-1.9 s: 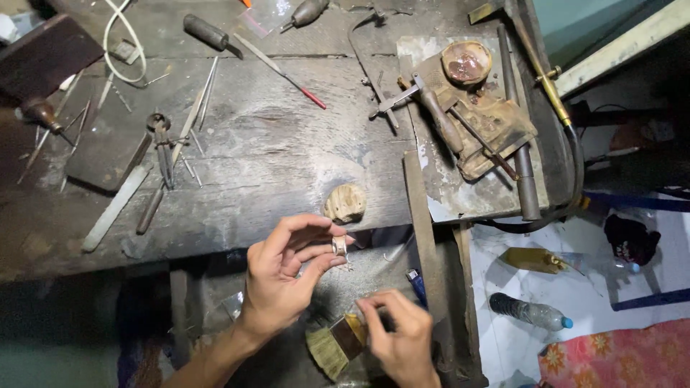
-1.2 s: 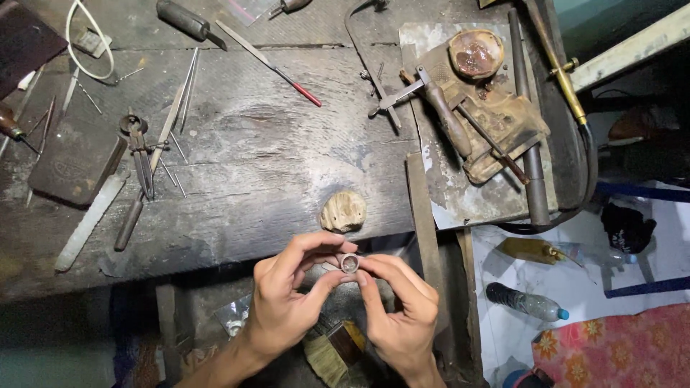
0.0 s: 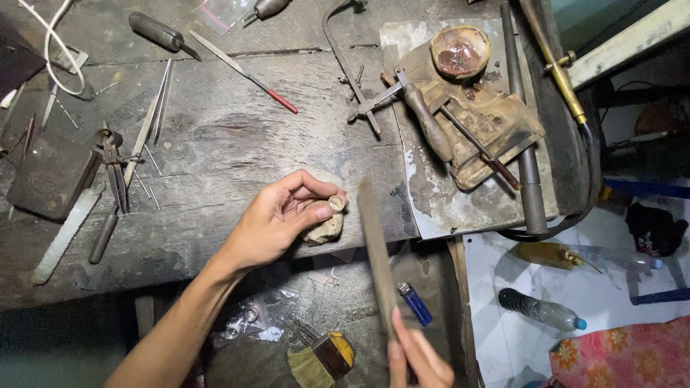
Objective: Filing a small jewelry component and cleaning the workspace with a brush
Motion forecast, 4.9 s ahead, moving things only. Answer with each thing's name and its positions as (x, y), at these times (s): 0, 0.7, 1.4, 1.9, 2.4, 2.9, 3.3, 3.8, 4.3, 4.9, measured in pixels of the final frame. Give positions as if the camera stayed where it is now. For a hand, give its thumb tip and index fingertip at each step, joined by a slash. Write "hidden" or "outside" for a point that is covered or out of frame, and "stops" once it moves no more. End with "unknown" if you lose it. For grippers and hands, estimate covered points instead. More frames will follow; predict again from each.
long flat sanding file: (387, 296) (382, 319) (340, 204) (387, 271) (367, 285) (353, 190) (373, 309) (346, 190) (363, 271) (385, 283)
left hand: (330, 212)/(332, 199) (331, 212)/(334, 209) (330, 215)/(320, 214) (329, 212)/(336, 205) (329, 213)/(320, 214) stops
right hand: (395, 340)/(395, 312) (395, 362)/(387, 332) (347, 250)/(344, 216) (389, 317)/(394, 287) (369, 325)/(372, 295) (358, 245)/(360, 216) (378, 349)/(378, 321) (353, 242)/(356, 210) (365, 314)/(367, 283) (386, 330)/(392, 299)

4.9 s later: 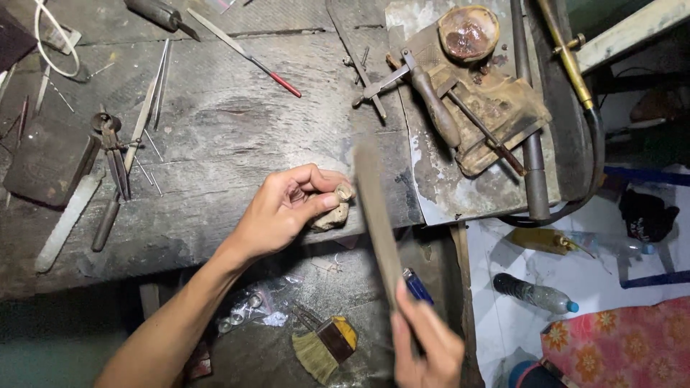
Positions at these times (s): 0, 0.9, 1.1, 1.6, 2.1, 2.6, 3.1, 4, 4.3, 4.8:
long flat sanding file: (391, 269) (389, 261) (384, 308) (345, 176) (377, 272) (384, 233) (349, 198) (341, 177) (393, 211) (357, 212)
right hand: (394, 315)/(400, 285) (395, 308)/(398, 278) (397, 352)/(393, 323) (356, 222)/(355, 186) (380, 315)/(382, 280) (389, 289)/(394, 256) (355, 241)/(357, 204) (349, 224)/(352, 187) (397, 274)/(407, 241) (363, 260)/(366, 224)

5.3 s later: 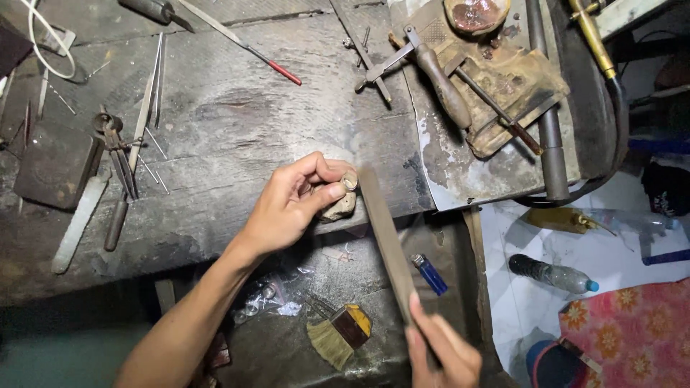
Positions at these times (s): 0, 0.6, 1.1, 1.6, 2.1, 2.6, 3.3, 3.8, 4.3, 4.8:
long flat sanding file: (403, 287) (354, 175) (371, 238) (390, 260) (340, 162) (392, 294) (398, 292) (357, 189) (392, 299) (346, 168)
left hand: (342, 188)/(344, 183) (341, 191)/(337, 188) (343, 189)/(333, 189) (342, 190)/(337, 189) (344, 191)/(332, 189) (344, 190)/(338, 189) (344, 192)/(336, 190) stops
right hand: (408, 324)/(414, 299) (374, 222)/(373, 186) (384, 284)/(386, 250) (401, 306)/(407, 276) (353, 209)/(352, 172) (401, 334)/(404, 307) (403, 331)/(407, 301) (362, 237)/(369, 202) (396, 335)/(399, 308) (356, 198)/(350, 169)

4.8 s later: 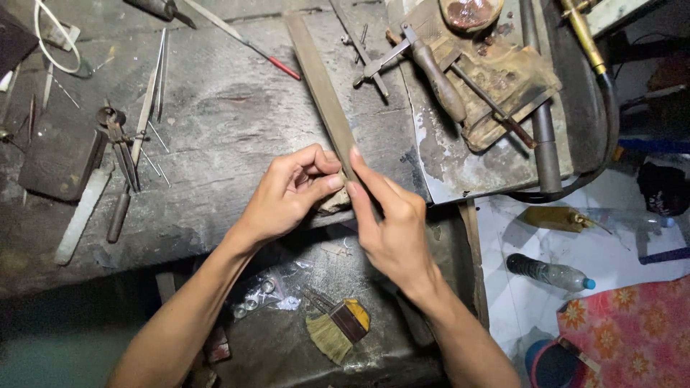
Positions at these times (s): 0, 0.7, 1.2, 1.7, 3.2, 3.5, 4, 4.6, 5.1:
small silver ring: hidden hidden (345, 171) (348, 174) (335, 240) (336, 244) (336, 242) (341, 248) (344, 247)
long flat sanding file: (344, 145) (340, 146) (396, 279) (366, 167) (368, 202) stops
left hand: (337, 182)/(331, 177) (343, 181)/(329, 182) (341, 180)/(345, 175) (343, 183)/(338, 177) (322, 245)/(325, 220) (328, 251)/(342, 235) (330, 253)/(337, 230) (333, 253)/(339, 239) (333, 251)/(344, 238)
right hand: (354, 183)/(348, 155) (349, 192)/(349, 159) (407, 319)/(408, 293) (379, 213)/(374, 188) (362, 262)/(371, 232) (339, 254)/(339, 250) (337, 254)/(349, 253) (340, 260)/(339, 251) (340, 258)/(347, 254)

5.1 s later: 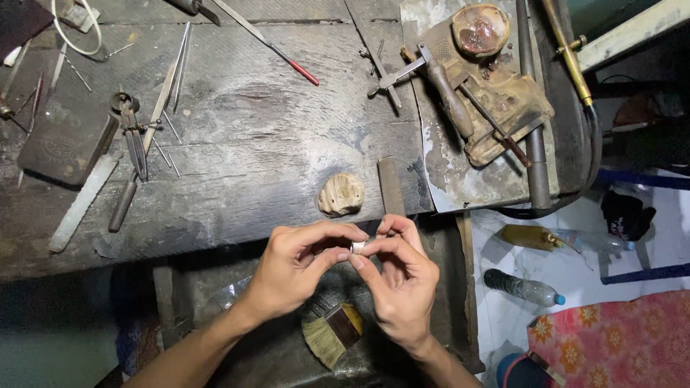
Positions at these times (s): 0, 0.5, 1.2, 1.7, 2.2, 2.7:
small silver ring: (358, 247) (353, 246) (348, 248) (353, 240) (363, 235) (374, 197)
long flat sanding file: (392, 200) (392, 200) (392, 200) (392, 200) (392, 200) (439, 285)
left hand: (348, 249)/(359, 238) (350, 256)/(351, 239) (346, 253)/(349, 239) (359, 249)/(357, 246) (371, 251)/(365, 216) (381, 205)/(372, 194)
right hand: (353, 258)/(361, 254) (354, 259)/(359, 244) (367, 260)/(372, 248) (426, 281)/(427, 277) (406, 304)/(424, 278) (394, 308)/(420, 272)

